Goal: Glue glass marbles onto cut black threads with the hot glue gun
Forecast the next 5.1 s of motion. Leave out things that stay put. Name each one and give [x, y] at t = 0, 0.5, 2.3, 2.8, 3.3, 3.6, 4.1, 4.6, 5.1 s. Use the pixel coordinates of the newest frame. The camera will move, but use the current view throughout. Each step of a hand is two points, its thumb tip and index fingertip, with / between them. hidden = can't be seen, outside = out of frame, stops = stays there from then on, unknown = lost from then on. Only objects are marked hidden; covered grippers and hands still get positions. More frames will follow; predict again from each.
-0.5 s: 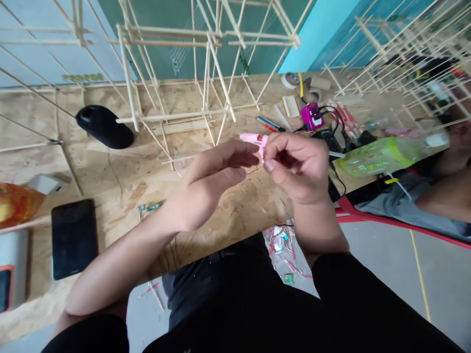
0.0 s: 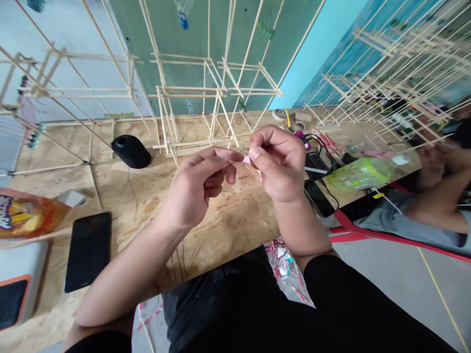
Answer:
green glass marble: hidden hidden hidden hidden [224, 163] [228, 146] [224, 146] [222, 148] [220, 151]
cut black thread: [245, 165] [212, 152] hidden hidden [203, 138] [216, 138] [221, 148] hidden hidden
left hand: [236, 149]/[241, 161] [220, 143]/[212, 154] unknown
right hand: [249, 147]/[251, 154] [227, 150]/[219, 138] [215, 186]/[210, 192] [209, 186]/[208, 192] [225, 166]/[224, 160] [222, 156]/[223, 143] [216, 159]/[220, 145] [213, 156]/[218, 148] [219, 149]/[216, 147]

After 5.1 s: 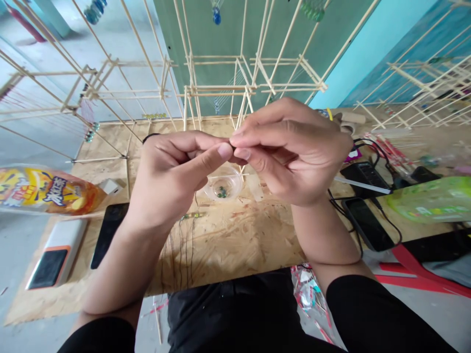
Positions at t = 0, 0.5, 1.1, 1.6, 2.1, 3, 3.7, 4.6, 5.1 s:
pink hot glue gun: [281, 169] [281, 169] [281, 169] [281, 169] [281, 169] [320, 148] hidden hidden hidden
green glass marble: [233, 151] [234, 146] [239, 154] [243, 157] [252, 166] [214, 135] [179, 119] [173, 125] [170, 124]
cut black thread: hidden hidden hidden hidden [207, 207] [185, 205] [159, 211] [148, 222] [145, 223]
left hand: [237, 145]/[235, 155] [246, 145]/[237, 150] [254, 153]/[237, 163] [259, 161]/[246, 161] [261, 173]/[250, 162] [219, 140]/[218, 140] [182, 119]/[185, 143] unknown
right hand: [232, 149]/[228, 146] [234, 149]/[238, 152] [234, 161]/[239, 149] [240, 167]/[244, 153] [276, 185]/[277, 167] [304, 150]/[306, 149] unknown

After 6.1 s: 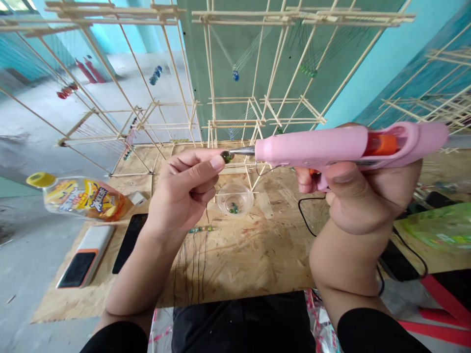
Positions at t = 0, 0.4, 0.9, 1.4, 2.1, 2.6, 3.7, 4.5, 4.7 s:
right hand: [319, 175]/[324, 186] [319, 175]/[320, 187] [317, 176]/[314, 178] [318, 171]/[310, 172] [313, 171]/[310, 172] [316, 171]/[309, 170] [315, 168]/[309, 173] stops

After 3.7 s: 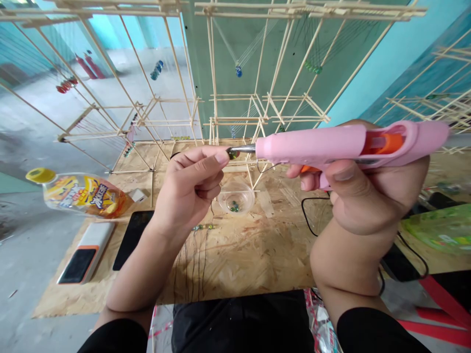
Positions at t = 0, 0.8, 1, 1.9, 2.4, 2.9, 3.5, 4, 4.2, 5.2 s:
green glass marble: [230, 154] [227, 150] [230, 153] [232, 152] [228, 150] [230, 150] [230, 149] [228, 149] [232, 151] [203, 141]
left hand: [242, 151]/[216, 174] [237, 148]/[212, 171] [240, 151]/[217, 172] [240, 151]/[228, 161] [232, 147]/[214, 168] [238, 151]/[223, 165] [235, 148]/[218, 169] [237, 148]/[219, 168] [238, 149]/[227, 160] [210, 138]/[187, 168]
right hand: [320, 166]/[313, 171] [317, 166]/[308, 169] [317, 167]/[310, 171] [313, 165]/[307, 169] [314, 165]/[306, 168] [316, 164]/[307, 171] [312, 162]/[311, 167] [315, 159]/[309, 168] [315, 159]/[307, 168] unknown

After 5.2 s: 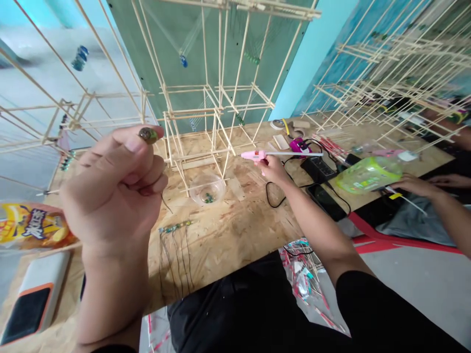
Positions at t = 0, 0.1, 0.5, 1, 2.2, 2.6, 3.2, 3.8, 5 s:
green glass marble: [148, 135] [143, 133] [133, 136] [198, 156] [226, 171] [237, 179] [208, 171] [173, 219] [147, 230]
cut black thread: [166, 204] [162, 204] [154, 211] [179, 208] [211, 172] [205, 181] [174, 158] [163, 202] [138, 232]
left hand: [155, 132]/[136, 165] [149, 135]/[119, 176] [140, 140]/[121, 172] [199, 156]/[200, 151] [209, 173]/[209, 168] unknown

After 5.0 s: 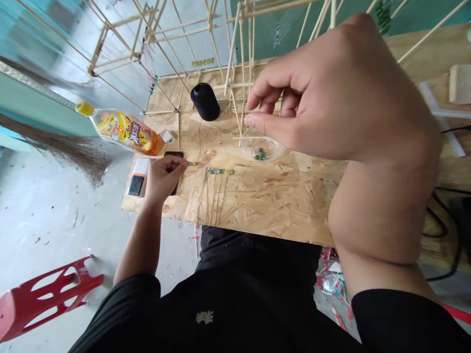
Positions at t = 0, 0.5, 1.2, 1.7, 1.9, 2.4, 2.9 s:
green glass marble: [196, 164] [186, 172] [190, 189] [196, 198] [197, 197] [196, 177] [240, 106]
cut black thread: [189, 163] [185, 180] [186, 200] [195, 210] [196, 209] [195, 194] [250, 137]
left hand: [188, 165]/[187, 165] [186, 184]/[187, 184] [184, 187]/[185, 184] [193, 198]/[192, 197] [197, 197]/[195, 195] [199, 182]/[195, 177] [248, 106]/[241, 97]
right hand: [249, 119]/[258, 124] [247, 119]/[260, 129] [253, 117]/[258, 130] [253, 121]/[262, 132] [253, 119]/[263, 132] [241, 139]/[244, 151] [239, 129]/[246, 131]

